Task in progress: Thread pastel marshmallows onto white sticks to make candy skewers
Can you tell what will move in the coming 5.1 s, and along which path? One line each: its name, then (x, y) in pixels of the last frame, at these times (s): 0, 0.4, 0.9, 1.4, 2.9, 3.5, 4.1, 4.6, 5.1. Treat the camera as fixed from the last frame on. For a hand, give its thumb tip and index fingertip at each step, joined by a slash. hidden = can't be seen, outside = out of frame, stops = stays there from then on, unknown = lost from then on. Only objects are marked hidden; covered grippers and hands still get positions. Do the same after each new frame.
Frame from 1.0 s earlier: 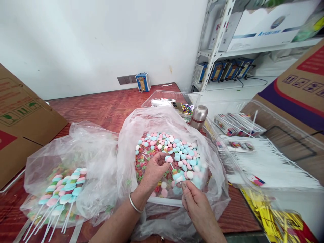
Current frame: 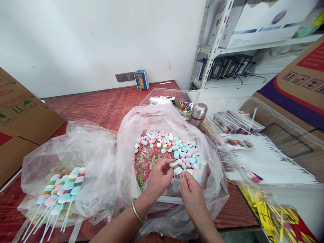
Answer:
candy skewer on a white stick: (177, 170) (169, 169) (169, 176) (163, 179) (159, 182) (159, 182) (159, 183) (159, 182) (160, 180)
pink marshmallow: (174, 164) (165, 163) hidden hidden hidden hidden hidden hidden hidden
left hand: (175, 169)/(175, 162) (165, 152)/(170, 158) (167, 164)/(171, 171) (137, 178)/(142, 178) (140, 175)/(144, 174) (141, 175)/(142, 177) (139, 167)/(138, 163) (140, 168)/(144, 166) (145, 167)/(147, 166)
right hand: (179, 175)/(178, 184) (174, 178)/(171, 181) (172, 183)/(169, 188) (169, 184)/(170, 193) (165, 189)/(167, 199) (165, 189)/(168, 200) (165, 190)/(167, 200) (165, 188)/(168, 199) (167, 186)/(168, 197)

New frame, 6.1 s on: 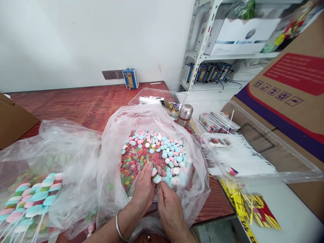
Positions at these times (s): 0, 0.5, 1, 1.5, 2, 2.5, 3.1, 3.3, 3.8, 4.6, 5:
candy skewer on a white stick: (156, 177) (179, 163) (174, 156) (178, 157) (177, 157) (167, 174) (167, 174) (167, 173) (161, 170) (8, 203) (33, 199)
blue marshmallow: hidden hidden (166, 159) (170, 165) (168, 163) (158, 154) (162, 157) (162, 158) (158, 156) hidden hidden
right hand: (159, 186)/(153, 187) (175, 170)/(173, 175) (175, 164)/(173, 164) (173, 165)/(170, 164) (173, 166)/(171, 164) (169, 183)/(164, 191) (167, 181)/(164, 190) (165, 180)/(163, 188) (163, 181)/(158, 186) (155, 189)/(151, 188) (154, 195)/(152, 198)

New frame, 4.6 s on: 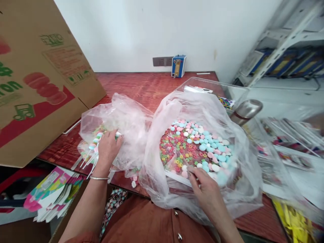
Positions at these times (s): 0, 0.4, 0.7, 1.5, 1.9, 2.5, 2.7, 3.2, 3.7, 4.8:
candy skewer on a white stick: (97, 140) (107, 143) (115, 145) stops
white stick threaded with candy: hidden hidden hidden (183, 165) (165, 143) (229, 192) (226, 172) (223, 168) (232, 180) (240, 196)
left hand: (122, 134)/(120, 131) (124, 136)/(125, 131) (165, 151)/(169, 147) (183, 166)/(185, 167) (150, 141)/(150, 138) (201, 150)/(206, 149) (201, 148)/(207, 148) (198, 150)/(204, 148) (203, 144)/(199, 141) (209, 156)/(216, 154)
right hand: (191, 174)/(186, 172) (187, 179)/(184, 181) (185, 182)/(182, 180) (193, 177)/(187, 174) (187, 182)/(181, 176) (234, 172)/(219, 171) (227, 172)/(211, 171) (223, 175)/(207, 172) (228, 182)/(218, 175) (236, 183)/(230, 173)

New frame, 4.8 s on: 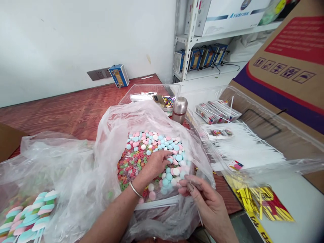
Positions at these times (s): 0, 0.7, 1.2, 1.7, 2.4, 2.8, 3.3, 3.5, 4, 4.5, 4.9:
white stick threaded with candy: (195, 198) (172, 168) (165, 184) (166, 187) (177, 167) (194, 171) (167, 168) (166, 169) (167, 175) (164, 178) (181, 172)
blue and pink marshmallow: hidden (163, 171) (157, 167) (163, 175) hidden hidden (163, 166) (162, 167) (164, 173) (161, 174) hidden
left hand: (169, 160)/(174, 154) (169, 176)/(163, 168) (161, 173)/(159, 163) (163, 181)/(166, 173) (152, 165)/(158, 164) (154, 165)/(159, 165) (152, 161)/(152, 159) (154, 163)/(153, 162) (158, 170)/(158, 168) (157, 171)/(158, 174) (154, 171)/(156, 167)
right hand: (189, 186)/(184, 175) (171, 174)/(166, 174) (165, 191)/(158, 194) (165, 191)/(163, 200) (183, 176)/(178, 176) (173, 171)/(172, 173) (171, 171)/(170, 175) (170, 172)/(168, 175) (167, 177)/(167, 185) (169, 185)/(165, 189) (180, 175)/(180, 182)

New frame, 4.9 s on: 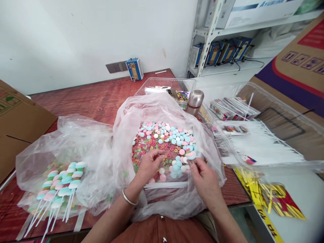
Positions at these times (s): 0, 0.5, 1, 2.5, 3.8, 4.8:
white stick threaded with candy: (191, 160) (187, 159) (197, 158) (180, 167) (177, 170) (174, 164)
pink and white marshmallow: hidden hidden (181, 155) (172, 152) (171, 159) (165, 157)
left hand: (166, 156)/(167, 154) (178, 161)/(184, 160) (182, 152)/(182, 154) (176, 153)/(172, 149) (171, 164)/(175, 157) (144, 151)/(149, 148)
right hand: (190, 162)/(189, 169) (188, 163)/(188, 163) (194, 158)/(194, 163) (179, 169)/(177, 178) (174, 172)/(175, 184) (178, 170)/(176, 170)

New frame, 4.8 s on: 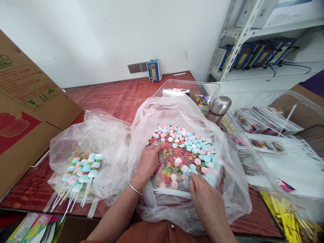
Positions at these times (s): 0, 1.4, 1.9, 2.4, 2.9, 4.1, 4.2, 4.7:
white stick threaded with candy: (187, 171) (184, 180) (190, 177) (185, 183) (186, 181) (198, 146) (194, 146) (202, 153)
pink and white marshmallow: (178, 163) (175, 168) (184, 162) (177, 170) (177, 168) (194, 140) (191, 140) (200, 143)
blue marshmallow: hidden hidden hidden hidden hidden (189, 148) (189, 150) (193, 155)
left hand: (157, 153)/(163, 150) (172, 165)/(170, 163) (167, 167)/(171, 169) (172, 165)/(172, 161) (173, 163)/(172, 162) (187, 149)/(191, 148) (186, 150)/(190, 149) (196, 155)/(191, 151)
right hand: (192, 179)/(189, 178) (189, 188)/(183, 187) (191, 184)/(187, 190) (189, 190)/(189, 200) (191, 191)/(185, 187) (199, 152)/(197, 154) (198, 153)/(195, 153) (195, 156)/(193, 153)

